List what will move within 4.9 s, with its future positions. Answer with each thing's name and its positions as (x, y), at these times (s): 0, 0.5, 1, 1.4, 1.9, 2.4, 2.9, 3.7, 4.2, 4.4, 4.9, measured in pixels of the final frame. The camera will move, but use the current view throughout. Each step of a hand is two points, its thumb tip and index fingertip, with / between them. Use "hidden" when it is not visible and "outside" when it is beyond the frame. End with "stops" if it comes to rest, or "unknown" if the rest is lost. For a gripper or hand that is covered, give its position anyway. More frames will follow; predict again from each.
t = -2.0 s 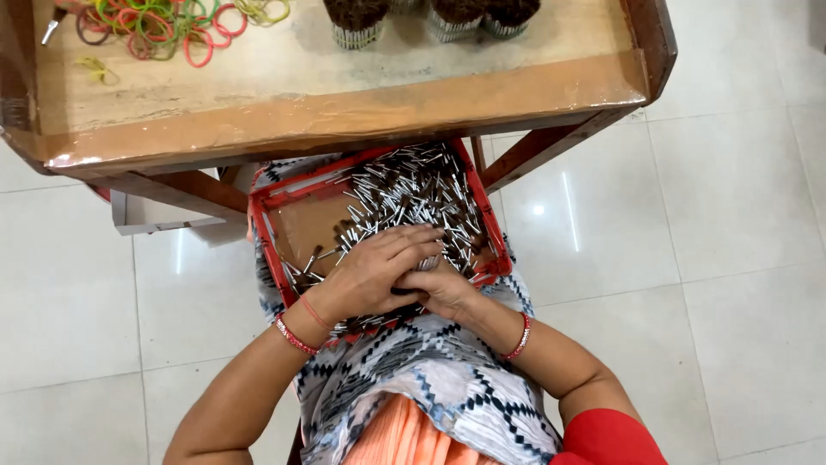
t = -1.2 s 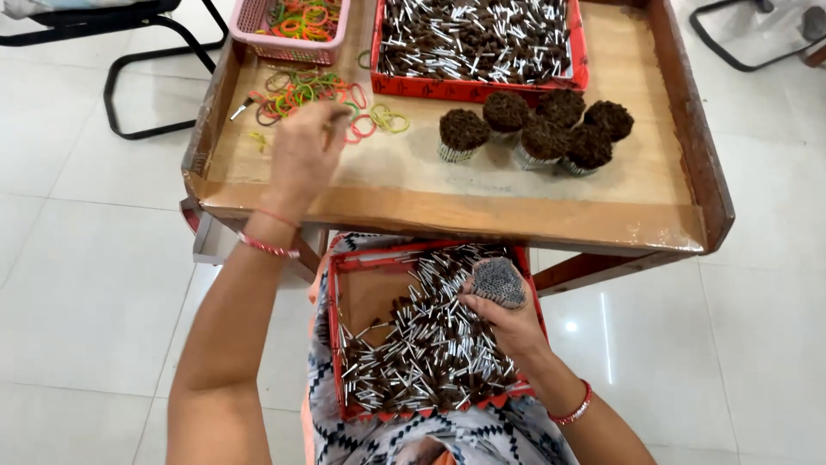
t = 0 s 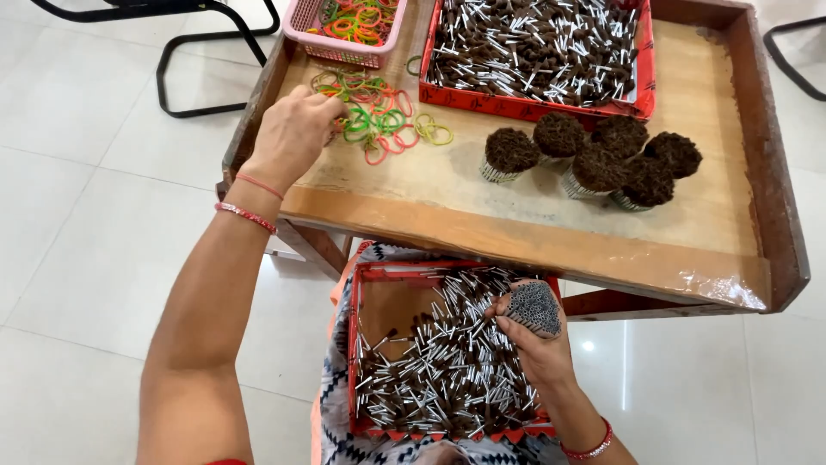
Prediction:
bundle of small brushes with a pink band: (533, 309) (472, 280) (491, 364) (489, 370) (499, 371) (496, 372) (499, 382) (415, 188) (411, 191) (413, 190) (419, 186)
pink rubber band: hidden (428, 266) (439, 386) (475, 385) (483, 392) (491, 398) (497, 397) (419, 209) (409, 209) (425, 203) (471, 186)
bundle of brown-bristled brushes: (508, 154) (508, 154) (508, 154) (508, 154) (508, 154) (508, 154) (508, 154) (508, 154) (508, 154) (495, 173) (535, 170)
bundle of brown-bristled brushes: (559, 137) (559, 137) (559, 137) (559, 137) (559, 137) (559, 137) (559, 137) (559, 137) (559, 137) (567, 135) (587, 131)
bundle of brown-bristled brushes: (596, 173) (596, 173) (596, 173) (596, 173) (596, 173) (596, 173) (596, 173) (596, 173) (596, 173) (599, 191) (617, 186)
bundle of brown-bristled brushes: (619, 137) (619, 137) (619, 137) (619, 137) (619, 137) (619, 137) (619, 137) (619, 137) (619, 137) (612, 153) (629, 144)
bundle of brown-bristled brushes: (644, 185) (644, 185) (644, 185) (644, 185) (644, 185) (644, 185) (644, 185) (644, 185) (644, 185) (639, 203) (647, 198)
bundle of brown-bristled brushes: (672, 155) (672, 155) (672, 155) (672, 155) (672, 155) (672, 155) (672, 155) (672, 155) (672, 155) (667, 172) (674, 163)
left hand: (330, 121)/(338, 115) (423, 256)/(433, 240) (416, 388)/(431, 359) (484, 450)/(478, 367) (490, 414)/(475, 320) (471, 425)/(509, 356) (479, 412)/(524, 368) (401, 216)/(385, 170) (428, 139)/(421, 92) (449, 188)/(456, 167) (439, 202)/(431, 159)
right hand: (501, 322)/(515, 289) (437, 300)/(457, 256) (476, 391)/(474, 338) (466, 377)/(490, 337) (464, 376)/(513, 339) (465, 394)/(478, 351) (459, 390)/(474, 338) (436, 220)/(428, 148) (463, 208)/(472, 170) (483, 191)/(501, 149) (514, 187)/(532, 156)

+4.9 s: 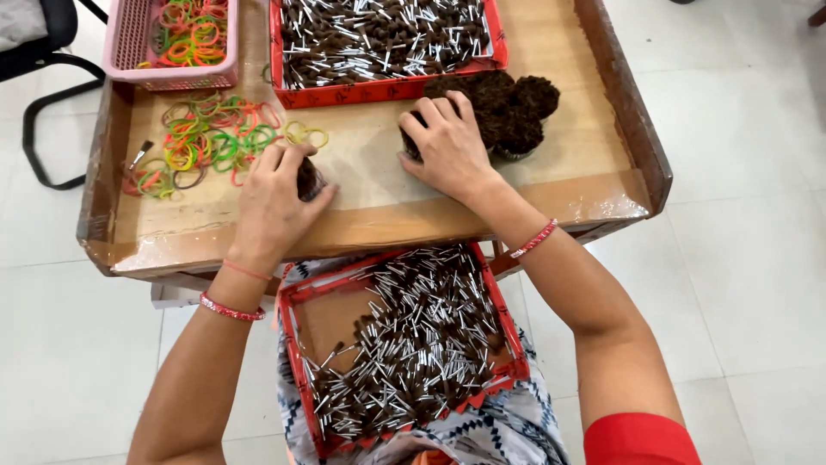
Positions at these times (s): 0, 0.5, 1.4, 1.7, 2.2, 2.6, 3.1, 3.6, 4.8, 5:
bundle of small brushes with a pink band: (307, 178) (378, 128) (407, 171) (406, 170) (403, 172) (403, 172) (393, 146) (417, 164) hidden hidden
pink rubber band: (350, 165) (388, 133) (404, 177) (409, 189) (404, 190) (404, 190) (397, 156) hidden hidden hidden
bundle of brown-bristled brushes: (414, 136) (532, 145) (542, 140) (542, 140) (542, 140) (542, 140) (542, 140) (542, 140) hidden hidden
bundle of brown-bristled brushes: (445, 88) (530, 99) (530, 100) (530, 100) (530, 100) (530, 100) (530, 100) (530, 100) hidden hidden
bundle of brown-bristled brushes: (488, 130) (520, 134) (590, 141) (590, 141) (590, 141) (590, 141) (590, 141) (590, 141) hidden hidden
bundle of brown-bristled brushes: (490, 90) (567, 81) (567, 80) (567, 80) (567, 80) (567, 80) (567, 80) (567, 80) hidden hidden
bundle of brown-bristled brushes: (518, 134) (630, 135) (632, 128) (632, 128) (632, 128) (632, 128) (632, 128) (632, 128) hidden hidden
bundle of brown-bristled brushes: (533, 98) (611, 99) (611, 94) (611, 94) (611, 94) (611, 94) (611, 94) (611, 94) hidden hidden
left hand: (332, 188)/(311, 150) (407, 143)/(386, 96) (422, 190)/(420, 150) (420, 203)/(428, 132) (411, 153)/(386, 78) (416, 112)/(406, 60) (419, 169)/(408, 125) (426, 177)/(426, 143) (355, 355)/(351, 349) (366, 365)/(355, 360)
right hand: (401, 156)/(406, 123) (516, 156)/(522, 124) (460, 191)/(461, 169) (445, 195)/(443, 163) (420, 207)/(425, 168) (437, 199)/(442, 174) (461, 179)/(462, 163) (458, 192)/(458, 178) (462, 338)/(462, 322) (439, 367)/(436, 351)

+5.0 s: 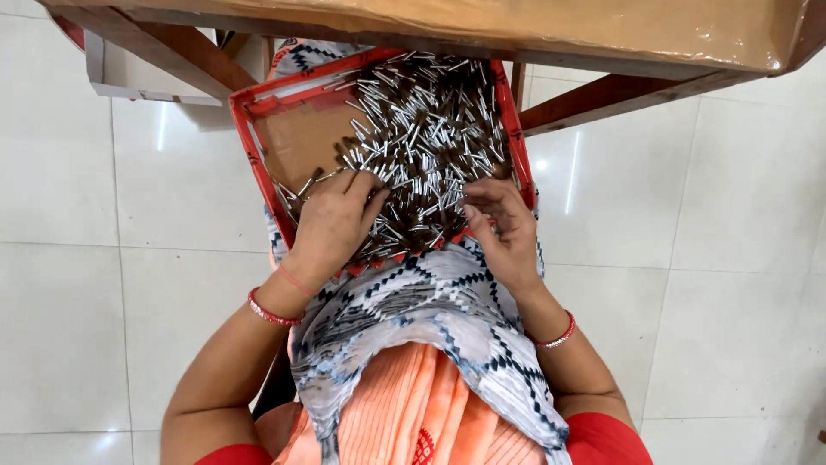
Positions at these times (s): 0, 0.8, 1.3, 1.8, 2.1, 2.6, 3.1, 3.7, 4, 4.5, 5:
loose handful of small metal-stemmed brushes: hidden hidden (409, 188) (419, 185) (422, 182) (405, 189) (406, 178) (430, 173) (419, 174) (410, 184) (405, 190)
left hand: (383, 195)/(370, 188) (378, 193)/(367, 186) (403, 205)/(399, 179) (416, 211)/(401, 188) (408, 205)/(397, 189) (385, 194)/(387, 179) (386, 186)/(405, 142) (380, 188)/(374, 179) (406, 186)/(405, 172) (395, 214)/(410, 199) (396, 213)/(406, 199)
right hand: (471, 210)/(470, 192) (440, 228)/(429, 206) (418, 169)/(403, 170) (441, 158)/(415, 154) (443, 157)/(420, 153) (405, 185)/(386, 188) (418, 170)/(406, 184) (449, 151)/(429, 153) (438, 159)/(413, 157) (425, 171)/(405, 177) (415, 178)/(396, 183)

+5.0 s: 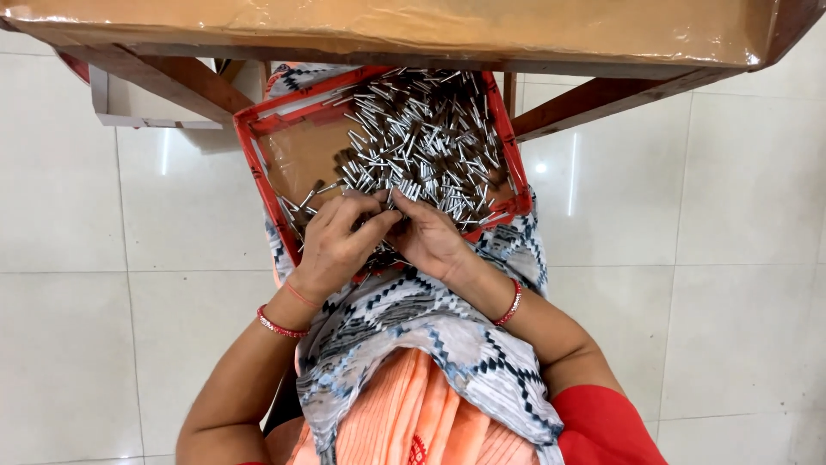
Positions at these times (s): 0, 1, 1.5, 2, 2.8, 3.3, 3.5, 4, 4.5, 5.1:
loose handful of small metal-stemmed brushes: (392, 204) (402, 221) (418, 215) (419, 197) (403, 200) (389, 216) (398, 212) (389, 205) (398, 207) (397, 209)
left hand: (384, 227)/(393, 213) (344, 198)/(348, 178) (339, 191)/(336, 174) (291, 207)/(287, 193) (343, 221)/(335, 204) (367, 256)/(382, 236) (372, 255)/(379, 240) (375, 204)/(375, 197) (309, 253)/(305, 222) (365, 225)/(360, 210)
right hand: (403, 192)/(385, 198) (394, 221)/(384, 235) (407, 213)/(398, 218) (414, 191)/(402, 198) (396, 197)/(386, 207) (388, 214)/(376, 217) (390, 209)/(376, 206) (385, 208)/(370, 202) (391, 207)/(378, 209) (382, 216)/(372, 206)

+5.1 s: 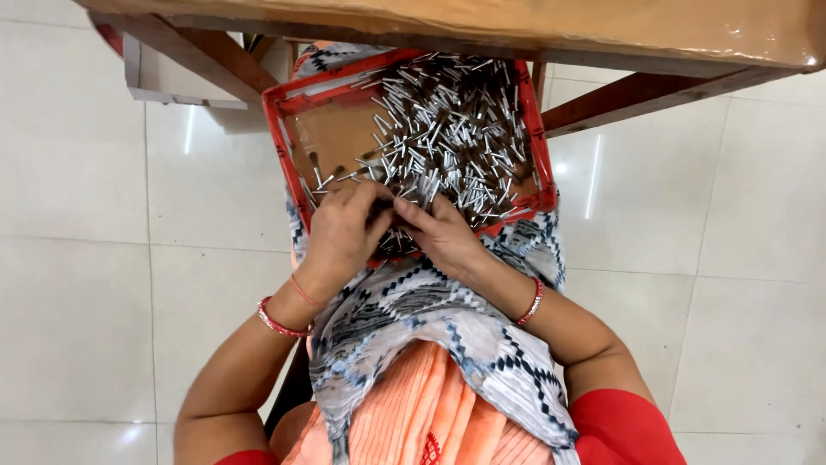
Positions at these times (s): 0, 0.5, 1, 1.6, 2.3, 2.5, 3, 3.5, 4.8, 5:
loose handful of small metal-stemmed brushes: (419, 198) (418, 192) (402, 208) (407, 206) (423, 199) (417, 199) (415, 196) (411, 185) (455, 192) (443, 203)
left hand: (387, 212)/(383, 195) (364, 210)/(376, 199) (380, 205)/(386, 181) (391, 211)/(403, 183) (322, 162)/(311, 156) (329, 168)/(326, 153) (334, 195)/(342, 171) (386, 227)/(395, 199) (350, 235)/(360, 221) (353, 226)/(358, 214)
right hand: (403, 204)/(394, 193) (407, 192)/(392, 193) (389, 218)/(381, 221) (390, 218)/(382, 218) (406, 202)/(402, 212) (401, 205)/(404, 219) (403, 195)/(394, 203) (409, 189)/(399, 187) (443, 190)/(427, 192) (432, 201)/(420, 203)

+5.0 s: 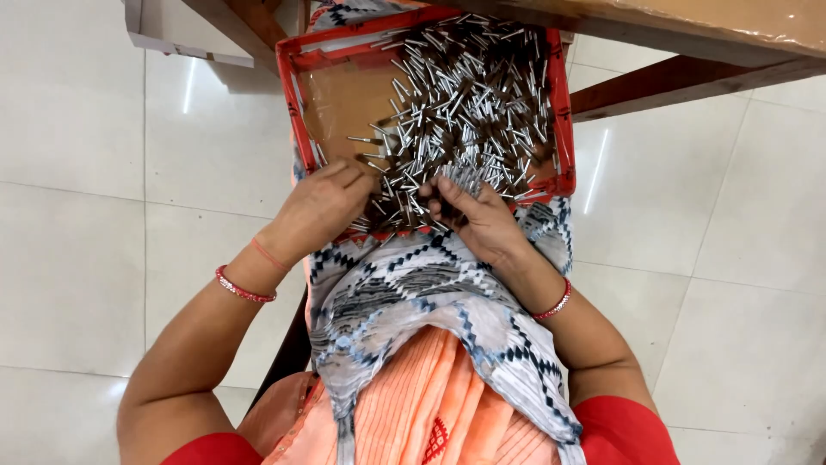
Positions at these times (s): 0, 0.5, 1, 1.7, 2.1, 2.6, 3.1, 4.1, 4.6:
loose handful of small metal-stemmed brushes: (458, 185) (460, 174) (434, 193) (430, 177) (432, 172) (434, 191) (457, 176) (447, 174) (462, 173)
left hand: (363, 203)/(368, 191) (377, 202)/(373, 181) (373, 194)/(375, 167) (397, 181)/(399, 164) (400, 185)/(403, 166) (429, 228)/(449, 164) (365, 144)/(372, 129) (413, 183)/(407, 169) (382, 194)/(381, 175)
right hand: (447, 182)/(434, 183) (446, 171)/(436, 175) (428, 188)/(409, 199) (418, 186)/(402, 178) (423, 183)/(406, 172) (416, 186)/(406, 184) (439, 171)/(429, 185) (436, 175)/(426, 172) (448, 174)/(435, 175)

